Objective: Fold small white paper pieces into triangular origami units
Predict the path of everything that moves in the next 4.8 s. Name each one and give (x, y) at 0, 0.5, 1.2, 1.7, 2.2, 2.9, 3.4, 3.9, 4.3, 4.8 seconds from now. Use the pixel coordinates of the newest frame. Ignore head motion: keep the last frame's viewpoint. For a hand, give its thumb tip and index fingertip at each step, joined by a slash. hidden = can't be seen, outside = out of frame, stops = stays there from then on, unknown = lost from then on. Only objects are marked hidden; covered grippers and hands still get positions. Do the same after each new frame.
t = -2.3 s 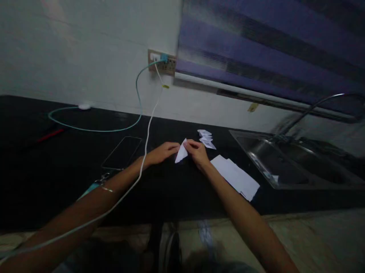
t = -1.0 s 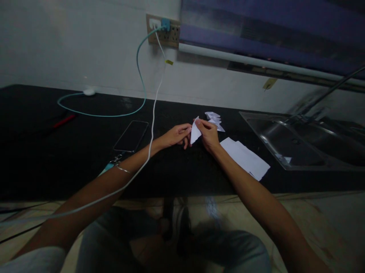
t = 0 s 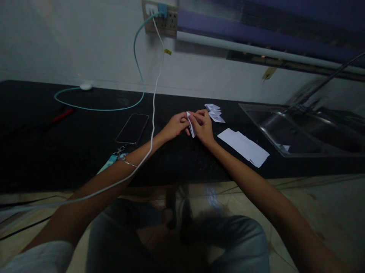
small folded white origami paper: (191, 125) (188, 117) (192, 117) (190, 118) (184, 118) (186, 124) (187, 118) (189, 118) (190, 120) (186, 115)
left hand: (193, 122)/(196, 119) (185, 119)/(186, 115) (186, 121)/(186, 113) (192, 117)/(195, 125) (189, 122)/(187, 128) (189, 120)/(187, 133) (185, 125)/(187, 113) (183, 123)/(185, 117) (186, 124)/(187, 115) (182, 114)/(183, 110)
right hand: (189, 117)/(188, 113) (186, 125)/(189, 111) (197, 120)/(192, 113) (193, 121)/(188, 114) (191, 127)/(186, 115) (188, 121)/(186, 121) (192, 119)/(195, 113) (188, 125)/(190, 115) (187, 126)/(187, 119) (187, 125)/(190, 107)

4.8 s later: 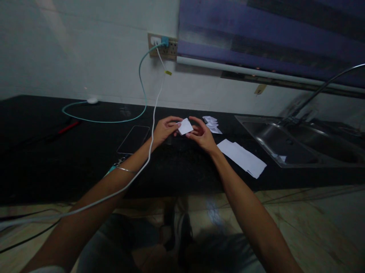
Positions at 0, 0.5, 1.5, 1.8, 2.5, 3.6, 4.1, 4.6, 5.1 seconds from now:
left hand: (182, 125)/(183, 121) (182, 128)/(182, 127) (183, 128)/(184, 129) (183, 129)/(185, 122) (185, 132)/(187, 132) (183, 130)/(185, 124) (182, 128)/(185, 124) (181, 128)/(183, 130) (181, 127)/(180, 126)
right hand: (186, 136)/(189, 119) (191, 130)/(189, 128) (193, 126)/(192, 129) (192, 127)/(192, 126) (189, 129)/(189, 130) (192, 128)/(192, 123) stops

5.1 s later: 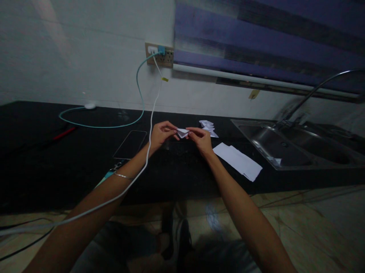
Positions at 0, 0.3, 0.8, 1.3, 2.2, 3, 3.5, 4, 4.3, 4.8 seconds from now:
left hand: (178, 132)/(177, 130) (178, 131)/(176, 132) (184, 132)/(185, 140) (183, 135)/(183, 144) (182, 137)/(181, 144) (183, 137)/(180, 145) (183, 136)/(182, 144) (183, 139)/(185, 138) (181, 141)/(185, 141) (184, 130)/(187, 133)
right hand: (189, 133)/(186, 129) (190, 133)/(186, 130) (188, 135)/(184, 132) (184, 135)/(183, 137) (188, 135)/(186, 130) (180, 140)/(185, 137) (181, 138)/(184, 137) (183, 139)/(186, 137) (181, 141)/(184, 136) (190, 135)/(189, 133)

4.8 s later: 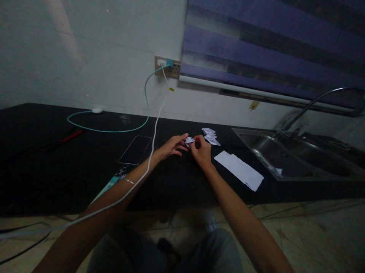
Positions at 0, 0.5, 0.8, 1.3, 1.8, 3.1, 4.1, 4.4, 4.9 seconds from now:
small folded white origami paper: (189, 141) (183, 144) (183, 146) (184, 144) (185, 146) (184, 137) (185, 140) (187, 143) (186, 150)
left hand: (187, 137)/(190, 140) (189, 147)/(186, 156) (189, 153)/(185, 159) (190, 144)/(184, 156) (186, 142)/(184, 149) (187, 135)/(184, 147) (181, 131)/(183, 145) (183, 140)/(183, 146) (188, 146)/(184, 153)
right hand: (193, 142)/(192, 140) (189, 143)/(187, 141) (187, 145)/(185, 145) (188, 142)/(186, 142) (187, 142)/(185, 143) (191, 139)/(193, 138) (187, 143)/(185, 143) (188, 146)/(187, 138) (187, 151)/(185, 149)

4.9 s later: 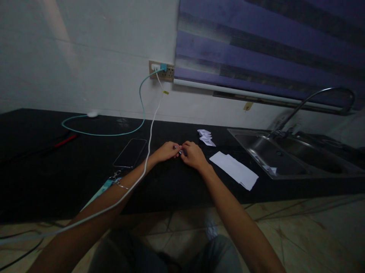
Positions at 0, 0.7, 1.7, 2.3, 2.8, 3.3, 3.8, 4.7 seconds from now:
small folded white origami paper: (181, 152) (203, 146) (209, 145) stops
white paper sheet: (237, 171) (237, 171) (237, 171) (230, 167) (201, 136) (172, 139) (168, 150) (172, 142)
left hand: (183, 147)/(180, 155) (180, 145)/(181, 151) (179, 141)/(181, 152) (180, 144)/(181, 153) (176, 135)/(185, 148) (176, 139)/(180, 143) (172, 133)/(180, 147) (180, 147)/(181, 145)
right hand: (182, 153)/(181, 151) (209, 148)/(206, 146) (217, 148)/(213, 143) (232, 162)/(230, 165) (226, 135)/(224, 135) (188, 141)/(190, 137) (187, 144)/(185, 141) (187, 141)/(186, 146)

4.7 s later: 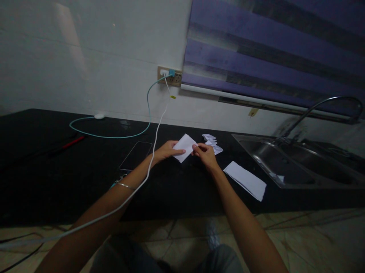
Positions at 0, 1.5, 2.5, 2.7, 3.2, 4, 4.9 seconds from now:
left hand: (187, 152)/(187, 149) (187, 153)/(187, 149) (185, 147)/(184, 145) (185, 147)/(184, 146) (183, 152)/(181, 153) (182, 155)/(181, 154) (185, 151)/(170, 160)
right hand: (193, 146)/(193, 151) (193, 146)/(191, 150) (185, 153)/(184, 158) (185, 154)/(184, 158) (187, 154)/(185, 157) (186, 155)/(186, 159) (189, 153)/(189, 156)

